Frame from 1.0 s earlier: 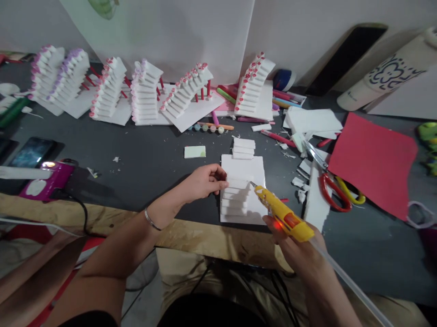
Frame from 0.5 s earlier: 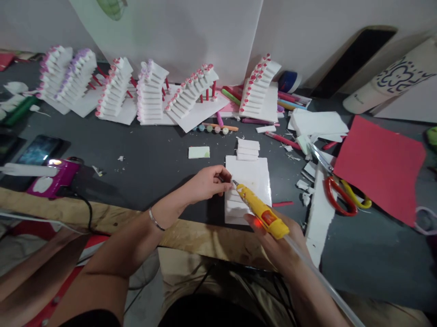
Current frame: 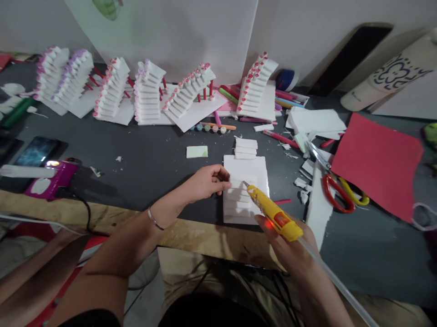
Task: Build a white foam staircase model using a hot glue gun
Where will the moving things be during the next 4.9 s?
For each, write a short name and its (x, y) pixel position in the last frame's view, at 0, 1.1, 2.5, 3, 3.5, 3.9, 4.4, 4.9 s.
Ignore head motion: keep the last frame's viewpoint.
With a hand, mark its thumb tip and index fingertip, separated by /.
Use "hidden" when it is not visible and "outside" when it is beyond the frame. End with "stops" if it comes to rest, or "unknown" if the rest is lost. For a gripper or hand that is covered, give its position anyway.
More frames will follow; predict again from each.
yellow hot glue gun: (275, 215) (339, 214) (386, 202) stops
short white foam step section: (246, 148) (246, 148) (246, 148) (246, 148) (260, 132) (265, 157) (254, 164) (254, 165)
right hand: (259, 218)/(268, 233) (326, 212)/(307, 224) (378, 206)/(397, 222) (249, 145)/(258, 145) (264, 133)/(271, 134) (269, 156)/(267, 160) (260, 163)/(258, 160) (260, 165)/(257, 161)

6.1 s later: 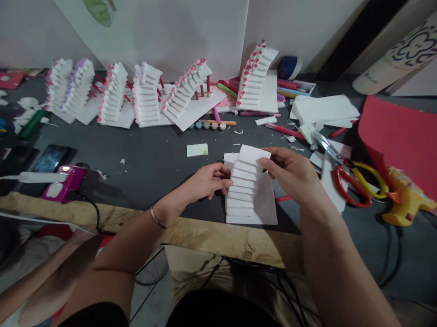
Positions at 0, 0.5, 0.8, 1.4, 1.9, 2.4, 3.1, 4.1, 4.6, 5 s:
yellow hot glue gun: (407, 196) (407, 196) (407, 196) (407, 196) (407, 196) (407, 196) (407, 196) (411, 196) (424, 212) outside
short white foam step section: (251, 161) (251, 161) (252, 161) (250, 161) (248, 161) (246, 163) (252, 157) (245, 145) (235, 144) (232, 141)
white foam staircase section: (241, 190) (241, 189) (240, 189) (239, 189) (238, 189) (237, 189) (236, 182) (232, 170) (232, 167) (231, 164)
left hand: (232, 184)/(230, 179) (232, 183)/(229, 179) (233, 183)/(229, 179) (236, 177)/(234, 179) (234, 177)/(232, 180) (231, 180)/(229, 174) (238, 179)/(234, 181) (231, 175)/(231, 170) (228, 171)/(232, 167) (228, 168)/(232, 166)
right hand: (259, 160)/(256, 155) (257, 164)/(258, 173) (251, 179)/(256, 188) (248, 179)/(255, 187) (247, 178)/(257, 189) (245, 182)/(252, 191) (247, 177)/(253, 182) (386, 196)/(401, 216) unknown

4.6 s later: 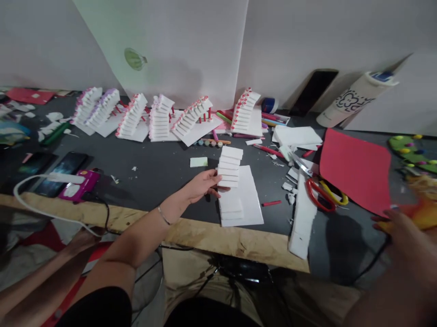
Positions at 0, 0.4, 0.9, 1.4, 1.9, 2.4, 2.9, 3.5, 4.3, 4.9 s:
yellow hot glue gun: (363, 209) (360, 216) (290, 216) (259, 219) (254, 218) (252, 218) (256, 218) (259, 218) (268, 220) (271, 220)
short white foam step section: (231, 157) (229, 154) (231, 155) (227, 152) (228, 153) (228, 152) (228, 153) (237, 158) (240, 160) (245, 162)
white foam staircase section: (228, 175) (228, 174) (230, 175) (228, 172) (229, 172) (229, 172) (229, 173) (233, 178) (235, 181) (237, 182)
left hand: (225, 178)/(229, 176) (225, 176)/(228, 175) (227, 178)/(228, 178) (225, 175)/(227, 175) (225, 175)/(227, 176) (226, 175)/(228, 176) (226, 175)/(227, 176) (230, 181)/(232, 181) (231, 183)/(231, 184) (233, 185)/(233, 185)

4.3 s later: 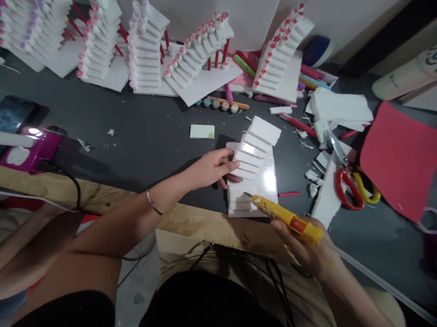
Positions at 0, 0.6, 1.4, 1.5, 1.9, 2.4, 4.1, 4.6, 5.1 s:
yellow hot glue gun: (288, 220) (291, 221) (302, 222) (304, 222) (336, 220) hidden (335, 217) (346, 221) (346, 221)
short white foam step section: (262, 134) (268, 137) (271, 143) (271, 143) (271, 141) (268, 139) (256, 124) (254, 122) (249, 117)
white foam staircase section: (247, 163) (250, 165) (252, 170) (252, 170) (251, 168) (250, 167) (248, 156) (247, 154) (246, 153)
left hand: (243, 166)/(241, 166) (245, 169)/(243, 168) (244, 173)/(244, 171) (244, 173)/(244, 171) (245, 172)/(245, 171) (245, 170)/(245, 169) (242, 164)/(240, 159) stops

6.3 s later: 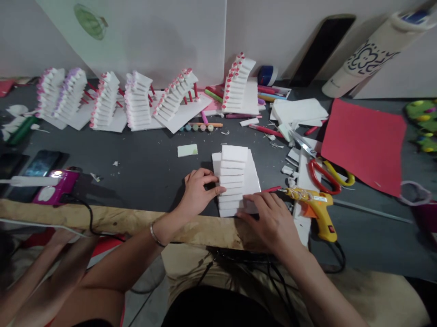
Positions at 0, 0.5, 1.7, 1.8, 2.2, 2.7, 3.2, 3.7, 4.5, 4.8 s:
left hand: (225, 188)/(220, 185) (224, 188)/(220, 185) (224, 186)/(219, 185) (223, 186)/(219, 185) (223, 187)/(219, 185) (223, 187)/(218, 186) (223, 186)/(217, 184) (222, 185)/(217, 185) (217, 170)/(219, 163) (220, 167)/(222, 159)
right hand: (240, 210)/(245, 201) (241, 211)/(245, 201) (243, 211)/(244, 201) (243, 211)/(245, 201) (243, 210)/(242, 196) (242, 210)/(241, 195) (243, 209)/(241, 195) (243, 210)/(240, 195) (244, 212)/(242, 194) (264, 177)/(257, 166)

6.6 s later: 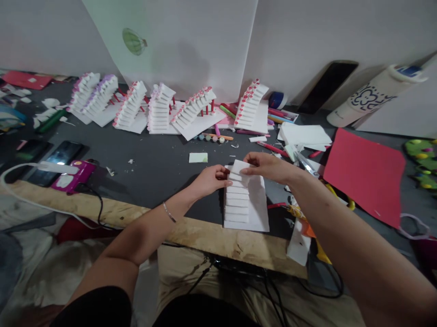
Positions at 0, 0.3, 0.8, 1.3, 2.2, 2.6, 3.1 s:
yellow hot glue gun: (307, 229) (307, 229) (307, 229) (307, 229) (319, 222) (322, 203) (261, 193)
short white foam step section: (239, 171) (243, 168) (244, 166) (257, 160) stops
right hand: (240, 173)/(245, 168) (244, 170)/(249, 166) (245, 164)/(249, 161) (256, 160)/(259, 158) (311, 228)/(316, 233) (301, 208)/(292, 213) (252, 202)/(263, 221)

